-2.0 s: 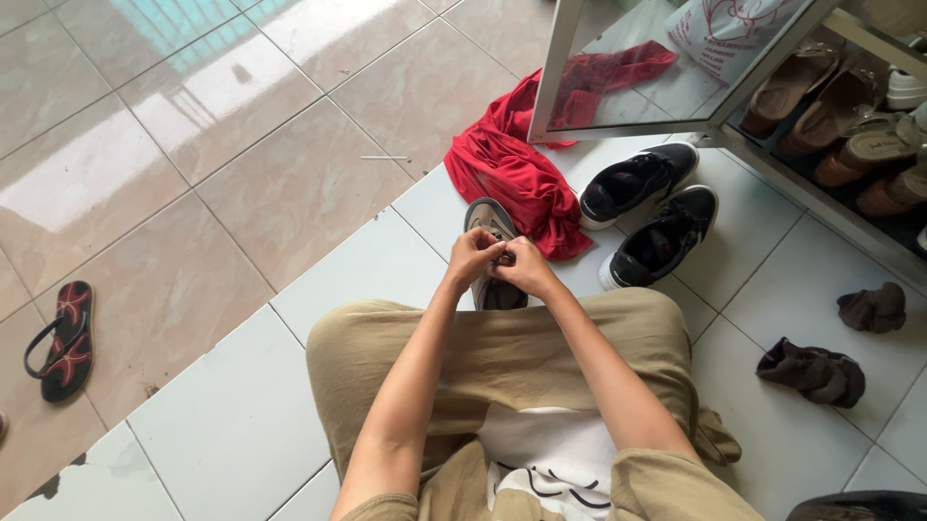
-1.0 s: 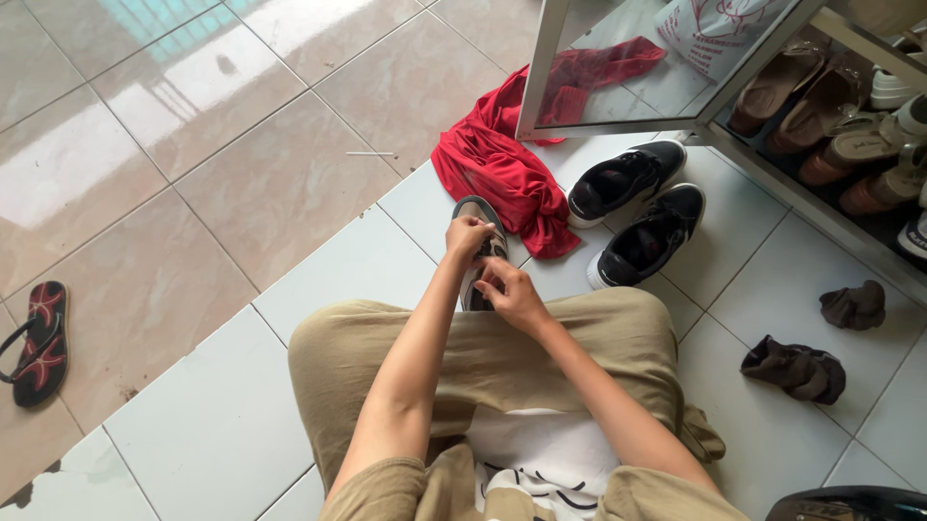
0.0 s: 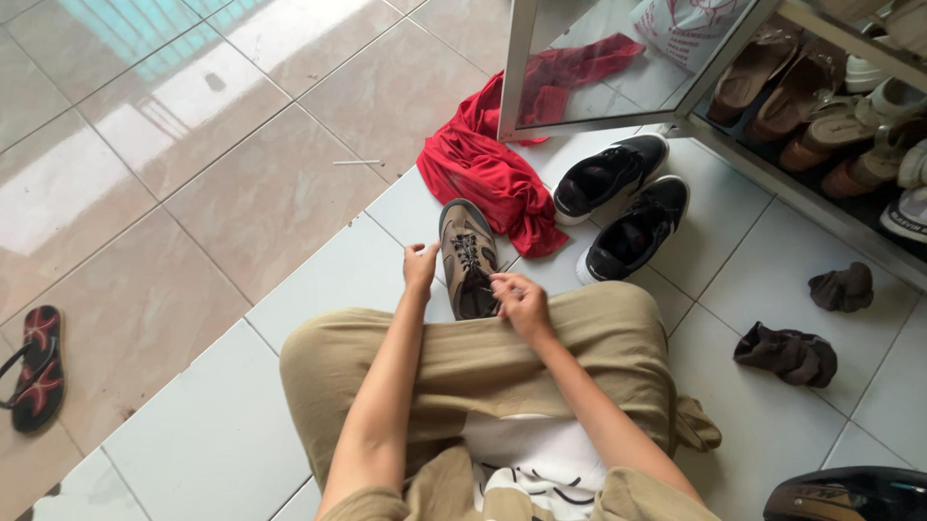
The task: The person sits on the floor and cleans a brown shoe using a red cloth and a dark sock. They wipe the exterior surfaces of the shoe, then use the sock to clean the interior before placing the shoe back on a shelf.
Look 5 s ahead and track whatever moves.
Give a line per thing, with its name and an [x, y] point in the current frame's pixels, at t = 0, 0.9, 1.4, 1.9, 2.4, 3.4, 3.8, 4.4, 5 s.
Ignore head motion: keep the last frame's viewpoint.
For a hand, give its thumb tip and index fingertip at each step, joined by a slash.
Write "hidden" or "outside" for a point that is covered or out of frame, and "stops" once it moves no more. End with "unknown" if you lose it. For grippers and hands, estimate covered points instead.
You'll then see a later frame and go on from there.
brown lace-up shoe: [469, 259] [421, 232] [408, 229] [407, 262] [421, 262] [430, 264] [432, 250] [433, 246] [426, 252]
red cloth: [488, 166] [485, 159] [476, 172] [464, 161] [489, 160] [493, 172] [492, 177] stops
left hand: [441, 238]/[424, 242] [401, 237]/[382, 252] [384, 223]/[379, 225] [436, 264]/[412, 233] [408, 272]/[407, 251] [443, 297]/[408, 245] [440, 286]/[407, 240] stops
right hand: [495, 287]/[492, 288] [534, 186]/[539, 171] [514, 243]/[524, 249] [421, 222]/[426, 214] [522, 212]/[530, 204] [441, 214]/[453, 199] [431, 251]/[444, 241] [435, 227]/[445, 219] [427, 209]/[430, 206]

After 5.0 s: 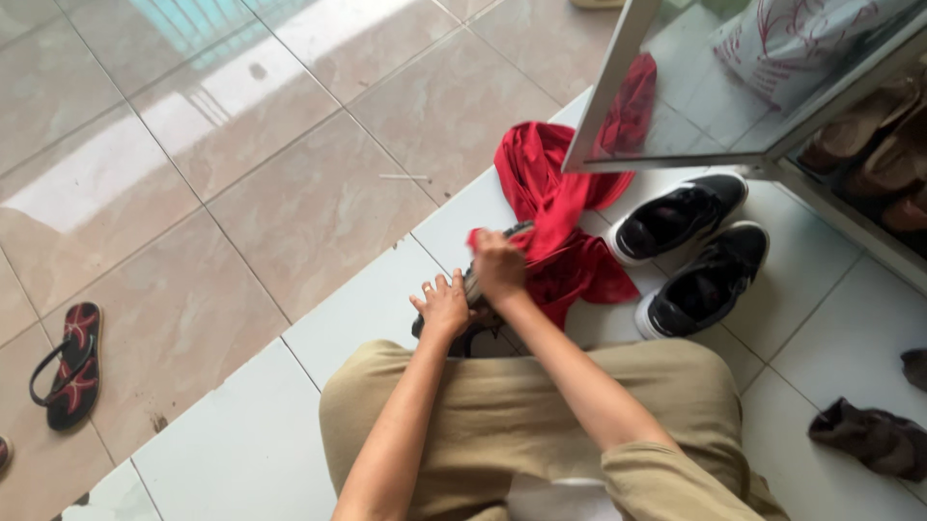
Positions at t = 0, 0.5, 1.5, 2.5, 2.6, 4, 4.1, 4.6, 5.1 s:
brown lace-up shoe: [475, 289] [488, 299] [461, 261] [475, 258] [473, 257] [469, 262] [468, 281] [524, 299] [506, 243]
red cloth: [562, 214] [559, 218] [554, 209] [549, 226] [545, 227] [544, 249] [545, 248] [563, 245] [572, 251]
left hand: [481, 315]/[455, 270] [473, 302]/[465, 289] [469, 262]/[452, 239] [450, 242]/[447, 262] [444, 242]/[445, 260] [481, 300]/[474, 290] [488, 309]/[483, 303] [500, 264]/[511, 274] [471, 219]/[480, 218]
right hand: [478, 242]/[482, 238] [575, 213]/[592, 214] [500, 233]/[507, 221] [476, 323]/[476, 302] [480, 348]/[480, 324] [512, 318]/[523, 302] [521, 294]/[531, 281] [567, 238]/[565, 231] [499, 312]/[517, 288]

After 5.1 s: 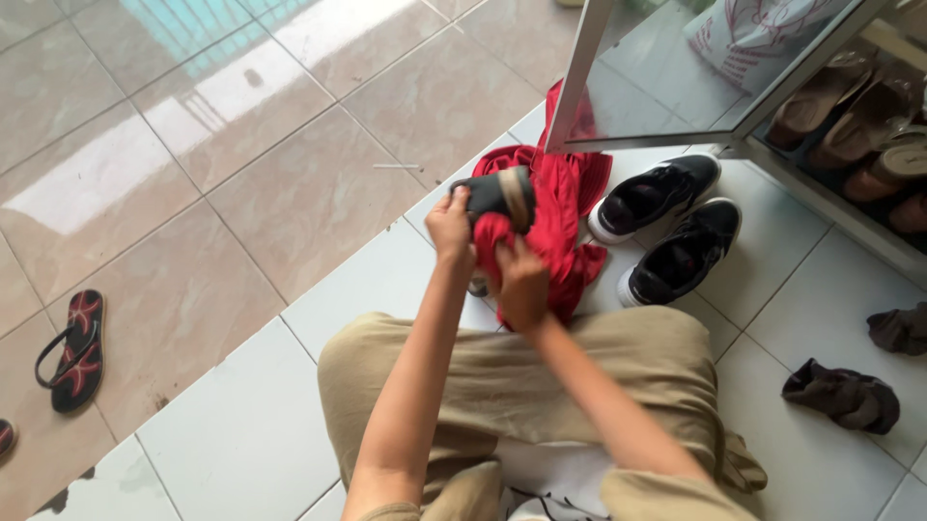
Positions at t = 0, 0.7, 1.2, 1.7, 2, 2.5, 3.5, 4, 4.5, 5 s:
brown lace-up shoe: [492, 210] [462, 199] [448, 202] [469, 228] stops
red cloth: [553, 217] [540, 211] [545, 215] [549, 199] stops
dark brown sock: [843, 397] [843, 397] [843, 397] [840, 377] [836, 342] [567, 280] [562, 286] [564, 275] [551, 280] [567, 281]
left hand: [459, 186]/[467, 185] [424, 186]/[432, 184] [506, 231]/[505, 221] [574, 264]/[568, 241] [645, 303]/[643, 289] [565, 287]/[564, 278] [549, 281]/[556, 270] [520, 257]/[524, 257] [457, 249]/[463, 251] [560, 298]/[542, 242]
right hand: [484, 269]/[501, 246] [486, 250]/[505, 222] [554, 289]/[569, 269] [873, 376]/outside [855, 351]/[882, 366] [587, 300]/[599, 288] [594, 281]/[574, 265] [597, 256]/[581, 256] [657, 238]/[661, 253] [598, 249]/[594, 257]

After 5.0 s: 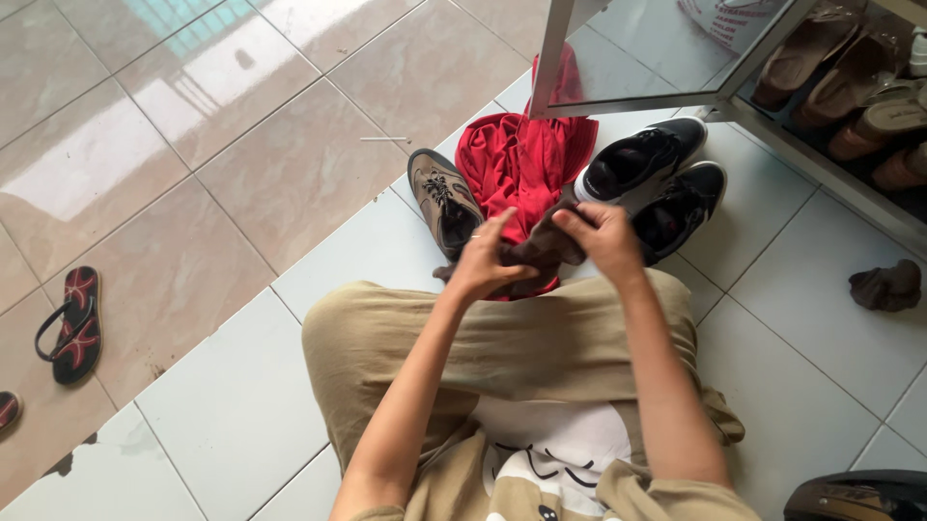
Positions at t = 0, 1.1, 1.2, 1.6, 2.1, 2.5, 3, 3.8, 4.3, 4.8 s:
dark brown sock: [536, 252] [517, 261] [511, 258] [526, 259] [526, 228] [518, 264] [517, 296] [452, 212] [439, 236] [442, 230]
left hand: [528, 269]/[509, 213] [513, 239]/[516, 229] [509, 249]/[505, 234] [516, 261]/[516, 239] [468, 221]/[503, 222] [498, 276]/[503, 244] [507, 287]/[513, 272] [444, 212]/[448, 206] [446, 212]/[443, 208] [434, 211]/[432, 201]
right hand: [561, 217]/[559, 227] [539, 277]/[535, 270] [536, 269]/[535, 272] [536, 249]/[552, 244] [528, 253]/[531, 235] [521, 268]/[529, 266] [524, 280]/[517, 276] [468, 242]/[450, 217] [452, 240]/[449, 238] [452, 243]/[445, 226]

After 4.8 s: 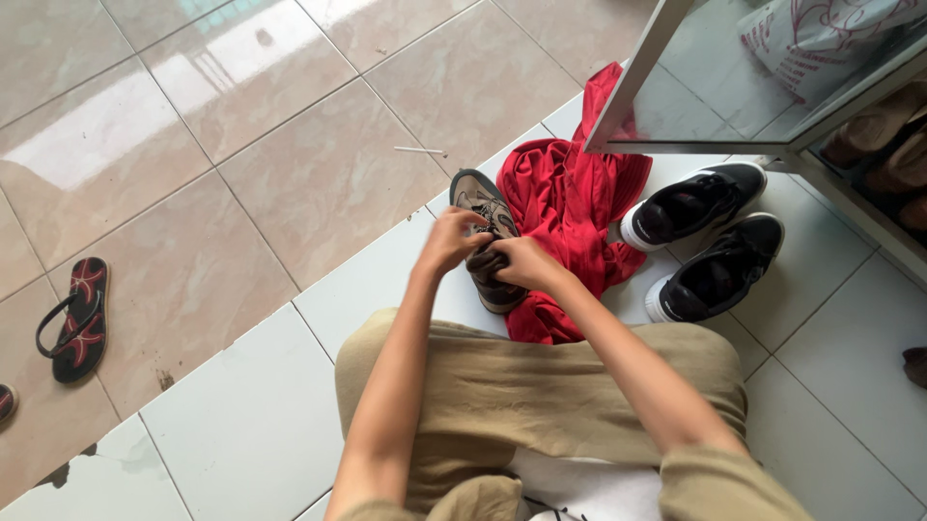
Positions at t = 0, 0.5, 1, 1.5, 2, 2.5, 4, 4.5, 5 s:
brown lace-up shoe: [488, 234] [493, 244] [494, 243] [495, 240] [500, 238] [745, 267] hidden outside hidden
brown lace-up shoe: hidden hidden hidden hidden hidden hidden outside hidden [746, 295]
dark brown sock: [488, 260] [504, 272] [504, 267] [504, 267] [512, 272] [811, 334] hidden hidden hidden
left hand: [482, 239]/[480, 226] [480, 276]/[499, 254] [474, 275]/[485, 244] [468, 252]/[463, 242] [499, 263]/[484, 256] [763, 276]/[689, 228] unknown
right hand: [497, 274]/[490, 254] [527, 266]/[509, 256] [531, 264]/[526, 249] [528, 267]/[530, 247] [512, 302]/[526, 278] [796, 373]/[835, 360] unknown

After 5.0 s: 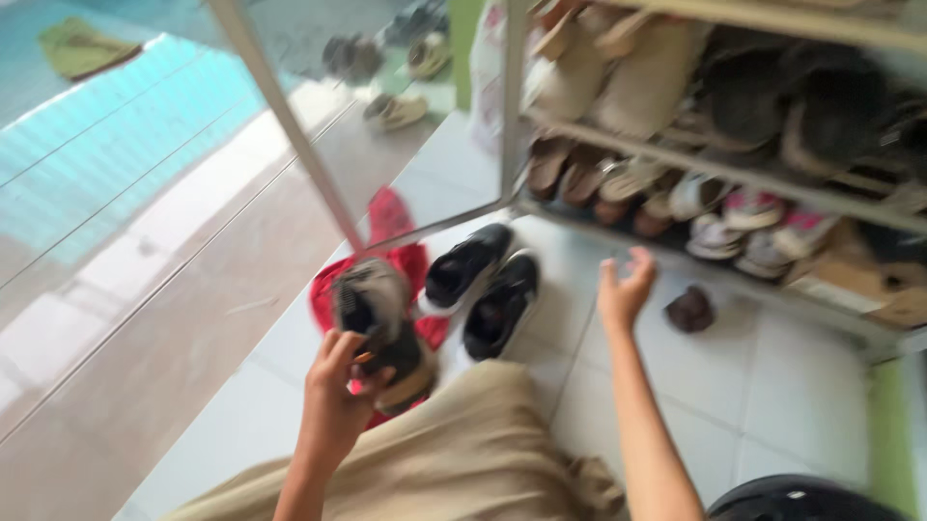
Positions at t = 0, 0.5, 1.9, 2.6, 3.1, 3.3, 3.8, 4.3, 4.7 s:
brown lace-up shoe: [381, 330] [251, 378] [250, 380] [260, 371] [264, 368] [271, 374] [266, 373] [270, 369] [264, 362]
red cloth: [380, 297] [380, 297] [250, 340] [274, 296] [233, 307] [228, 314] [229, 311] [259, 306] [200, 318]
dark brown sock: [690, 310] [647, 275] [230, 376] [230, 376] [230, 376] hidden hidden hidden hidden
left hand: [387, 372]/[373, 347] [283, 422]/[277, 405] unknown
right hand: [608, 260]/[638, 246] [614, 276]/[646, 259] [358, 339]/[376, 347] [261, 317]/[257, 305] [305, 307]/[314, 312] [258, 290]/[267, 284] [257, 328]/[259, 322] [256, 295]/[259, 293] [257, 358]/[263, 352]

